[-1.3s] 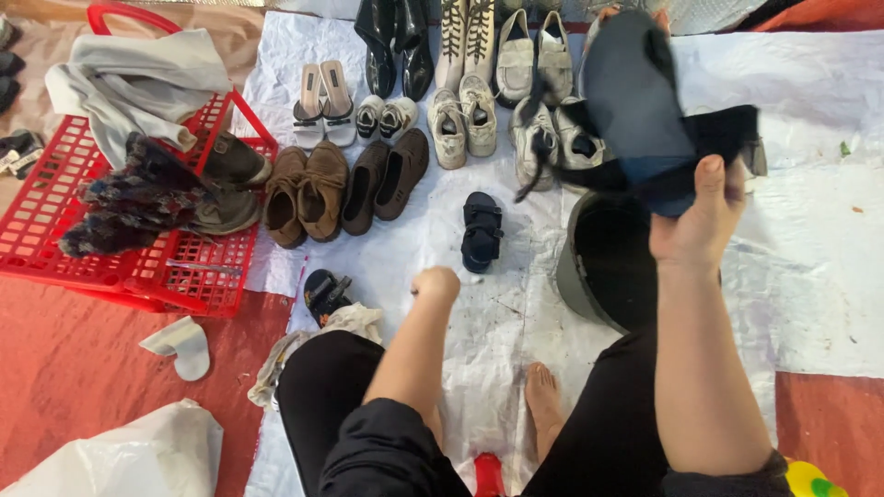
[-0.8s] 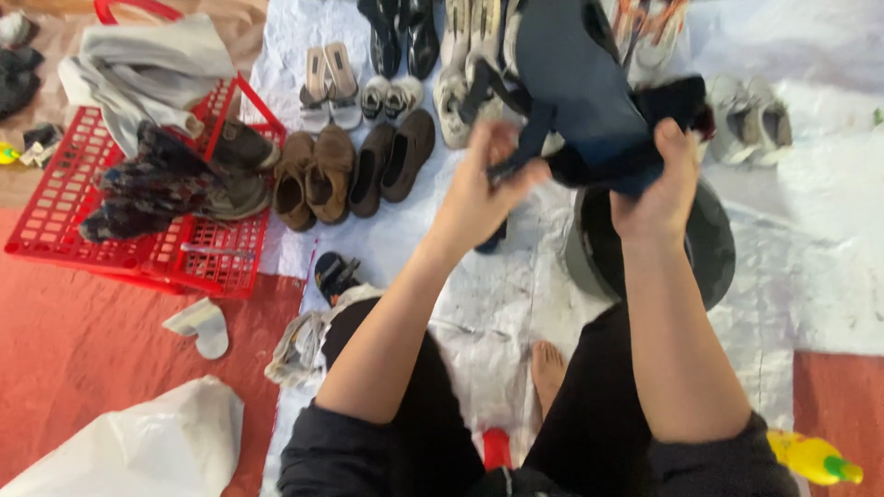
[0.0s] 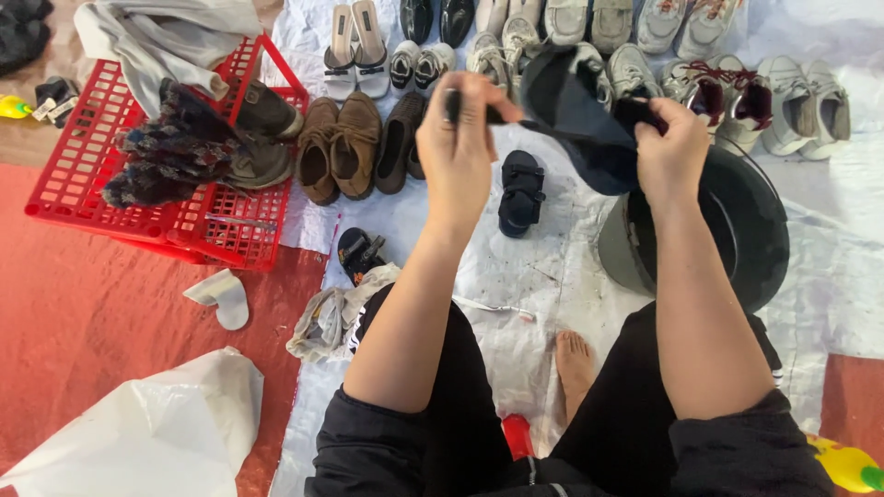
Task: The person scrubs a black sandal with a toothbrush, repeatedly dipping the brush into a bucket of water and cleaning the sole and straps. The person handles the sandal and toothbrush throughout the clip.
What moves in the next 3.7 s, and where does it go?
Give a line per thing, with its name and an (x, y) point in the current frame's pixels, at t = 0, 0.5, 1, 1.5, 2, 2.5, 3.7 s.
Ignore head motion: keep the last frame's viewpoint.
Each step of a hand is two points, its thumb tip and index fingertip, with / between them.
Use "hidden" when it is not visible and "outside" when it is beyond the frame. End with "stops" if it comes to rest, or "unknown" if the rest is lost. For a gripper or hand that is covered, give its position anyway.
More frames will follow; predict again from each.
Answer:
black strapped sandal: (583, 121) (599, 134) (582, 158) (584, 181) (579, 198) (580, 193) (576, 199)
left hand: (473, 84)/(497, 90) (586, 124)/(602, 131) (605, 148)/(617, 175) (576, 148)/(584, 175) (567, 153)/(578, 170) (571, 151)/(582, 168) (572, 141)/(569, 146)
right hand: (642, 127)/(634, 119) (639, 119)/(635, 103) (621, 140)/(618, 122) (612, 152)/(612, 116) (611, 165)/(618, 148) (611, 162)/(616, 117) (607, 164)/(596, 145)

